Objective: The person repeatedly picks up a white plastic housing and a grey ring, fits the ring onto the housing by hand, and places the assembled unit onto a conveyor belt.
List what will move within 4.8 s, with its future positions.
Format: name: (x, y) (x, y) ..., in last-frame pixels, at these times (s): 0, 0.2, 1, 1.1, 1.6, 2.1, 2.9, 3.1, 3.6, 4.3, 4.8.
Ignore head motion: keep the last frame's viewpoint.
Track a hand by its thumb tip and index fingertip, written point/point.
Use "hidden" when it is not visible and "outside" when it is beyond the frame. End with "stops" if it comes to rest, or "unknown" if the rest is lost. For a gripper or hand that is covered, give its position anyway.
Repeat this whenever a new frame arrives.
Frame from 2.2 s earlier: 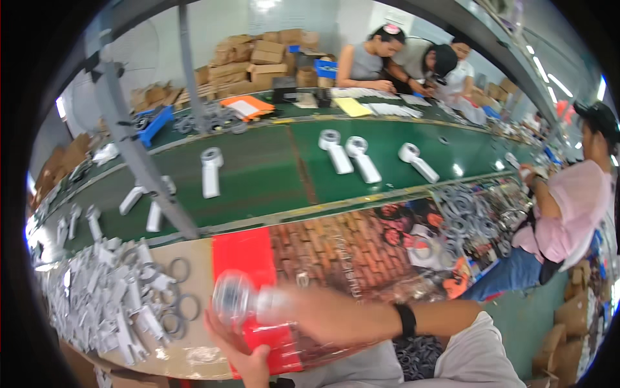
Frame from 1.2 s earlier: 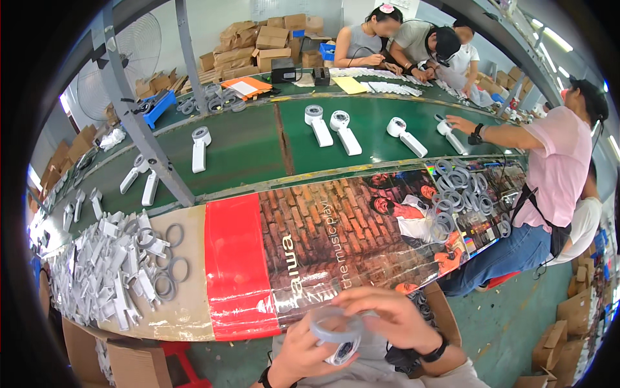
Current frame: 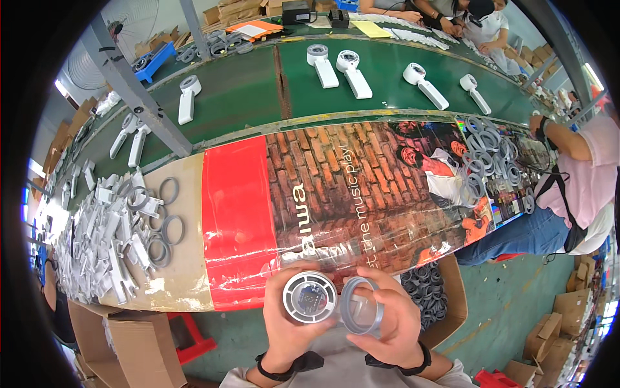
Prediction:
white plastic fan housing: (325, 301) (324, 295) (351, 328) (333, 313) (271, 117) (273, 66) stops
white plastic fan housing: (354, 75) (354, 75) (354, 75) (354, 75) (354, 75) (327, 82) (339, 334) (357, 334) (342, 371) (324, 299) (322, 297)
grey plastic ring: (361, 306) (355, 300) (360, 333) (327, 314) (257, 95) (275, 50) stops
grey plastic ring: hidden hidden hidden hidden hidden hidden (468, 190) (455, 189) (369, 295) (374, 299) (354, 300)
left hand: (341, 319)/(300, 268) (344, 320)/(303, 269) (362, 309)/(357, 272) (346, 298)/(320, 254) (261, 272)/(225, 242) (259, 271)/(246, 254) (311, 312)/(287, 262) (335, 315)/(318, 263) (325, 366)/(355, 305) (335, 313)/(298, 261) (339, 312)/(300, 261)
right hand: (346, 337)/(365, 290) (339, 339)/(364, 292) (334, 284)/(332, 264) (328, 288)/(322, 258) (297, 143)/(299, 124) (332, 111)/(328, 88) (475, 198)/(476, 188) (467, 206)/(467, 201) (375, 311)/(361, 277) (352, 334)/(374, 269) (342, 332)/(355, 292)

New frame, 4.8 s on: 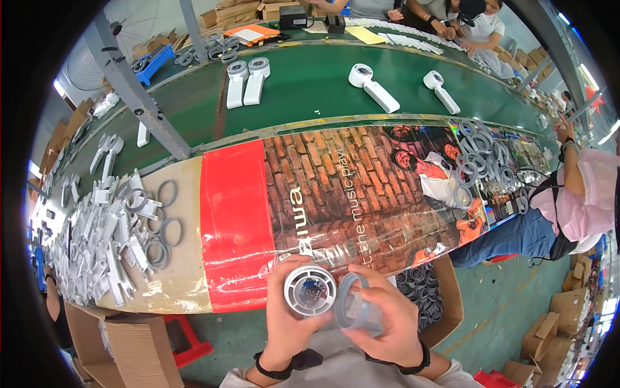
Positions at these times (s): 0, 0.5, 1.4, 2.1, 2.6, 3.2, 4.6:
white plastic fan housing: (322, 297) (316, 302) (275, 313) (297, 334) (250, 264) (250, 63) (250, 63)
white plastic fan housing: (373, 87) (373, 87) (373, 87) (373, 87) (373, 87) (337, 82) (408, 379)
grey plastic ring: (352, 301) (332, 301) (253, 268) (288, 303) (234, 227) (252, 53) (252, 53)
grey plastic ring: (462, 197) (462, 197) (462, 197) (462, 197) (462, 197) (462, 197) (434, 261)
left hand: (338, 312)/(299, 262) (339, 311)/(318, 275) (251, 276)/(262, 235) (303, 274)/(321, 267) (233, 232)/(235, 214) (262, 273)/(244, 252) (349, 347)/(339, 307)
right hand: (341, 331)/(353, 291) (342, 328)/(333, 297) (324, 321)/(305, 297) (318, 294)/(308, 272) (326, 301)/(314, 267) (342, 104)/(351, 83) (464, 271)/(428, 236)

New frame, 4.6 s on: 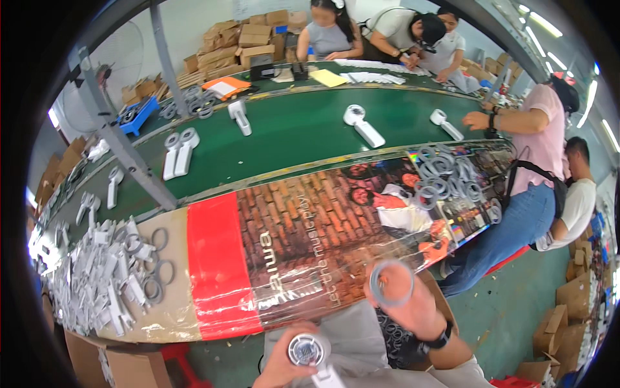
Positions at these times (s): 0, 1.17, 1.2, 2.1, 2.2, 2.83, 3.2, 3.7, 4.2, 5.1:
white plastic fan housing: (318, 366) (257, 311) (257, 310) (251, 307) (252, 309) (263, 318) (269, 317) (267, 315) (273, 315) (264, 166)
grey plastic ring: (391, 283) (301, 315) (301, 316) (278, 315) (278, 316) (299, 323) (290, 322) (274, 316) (289, 321) (251, 148)
left hand: (321, 364)/(312, 331) (301, 336)/(269, 296) (301, 335)/(269, 295) (305, 335)/(269, 300) (310, 333)/(272, 305) (307, 339)/(267, 295) (310, 341)/(271, 298) (311, 335)/(271, 298) (311, 326)/(298, 295) (238, 307)/(213, 286)
right hand: (416, 288)/(382, 262) (321, 354)/(326, 287) (318, 357)/(324, 290) (295, 352)/(298, 310) (297, 354)/(291, 315) (307, 356)/(323, 305) (300, 363)/(316, 314) (303, 358)/(304, 314) (295, 326)/(282, 285) (281, 179)/(280, 175)

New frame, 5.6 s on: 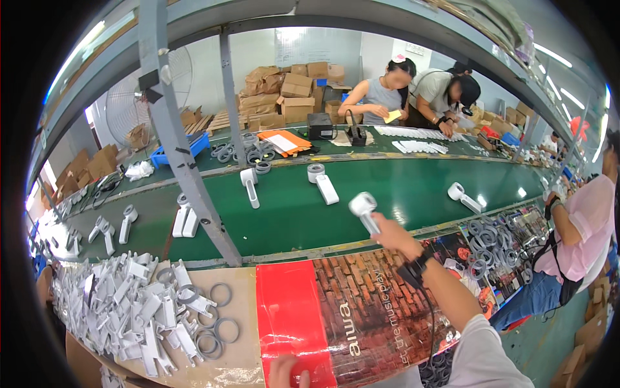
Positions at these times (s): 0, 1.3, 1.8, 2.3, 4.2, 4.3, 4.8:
white plastic fan housing: (367, 213) (443, 379) (408, 381) (394, 380) (366, 378) (360, 347) (351, 193)
grey plastic ring: hidden (495, 318) (441, 377) (423, 378) (350, 353) (350, 323) (345, 178)
left hand: (302, 371)/(292, 360) (376, 375)/(347, 348) (384, 380)/(345, 355) outside/(358, 362) (320, 342)/(317, 324) (304, 351)/(285, 328) (309, 369)/(298, 354)
right hand: (373, 241)/(373, 219) (473, 326)/(461, 309) outside/(413, 359) outside/(408, 368) outside/(361, 379) (382, 353)/(364, 348) (381, 216)/(388, 197)

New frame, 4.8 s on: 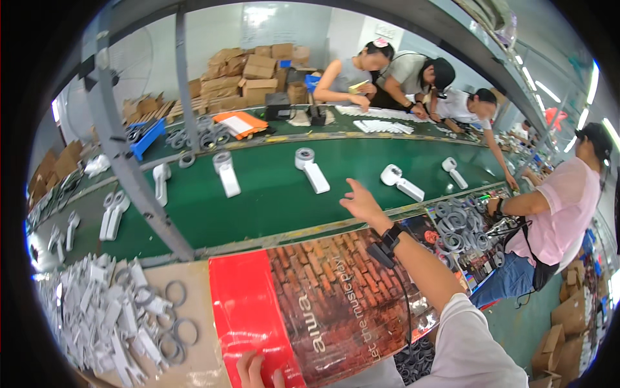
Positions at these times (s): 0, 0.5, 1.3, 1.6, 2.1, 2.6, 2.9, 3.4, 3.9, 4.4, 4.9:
white plastic fan housing: (401, 182) (375, 185) outside outside (355, 376) (343, 378) (347, 379) (348, 378) (351, 374) (351, 375) (365, 379)
grey plastic ring: hidden hidden (445, 262) (418, 294) (384, 370) (378, 370) (384, 364) (378, 369) (379, 374) (378, 374) (364, 379)
left hand: (277, 371)/(262, 356) (275, 370)/(259, 356) outside/(315, 359) outside/(331, 354) (357, 377)/(323, 349) (347, 384)/(312, 353) (351, 386)/(315, 355) outside/(323, 353) (359, 386)/(328, 351) (357, 386)/(327, 353) (369, 379)/(349, 360)
right hand: (344, 200)/(351, 179) (379, 199)/(384, 189) (442, 273)/(444, 266) (426, 295)/(423, 282) outside/(380, 344) outside/(381, 347) outside/(390, 341) outside/(382, 369) outside/(384, 368) outside/(382, 367) outside/(372, 373)

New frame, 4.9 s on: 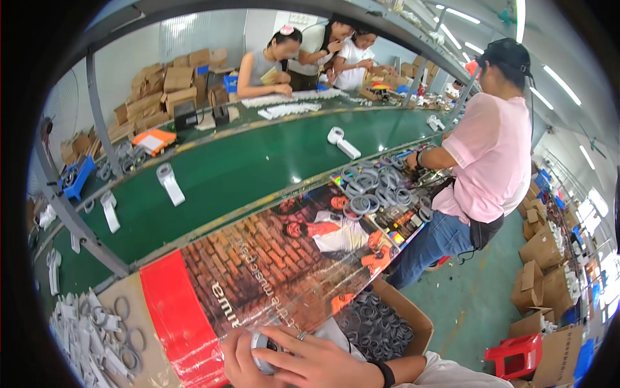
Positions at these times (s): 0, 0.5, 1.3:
grey plastic ring: (266, 351) (261, 343) (282, 344)
left hand: (281, 353)/(249, 334) (278, 358)/(253, 331) (300, 366)/(268, 322)
right hand: (279, 375)/(259, 342) (238, 346)/(233, 332) (265, 295)/(234, 298)

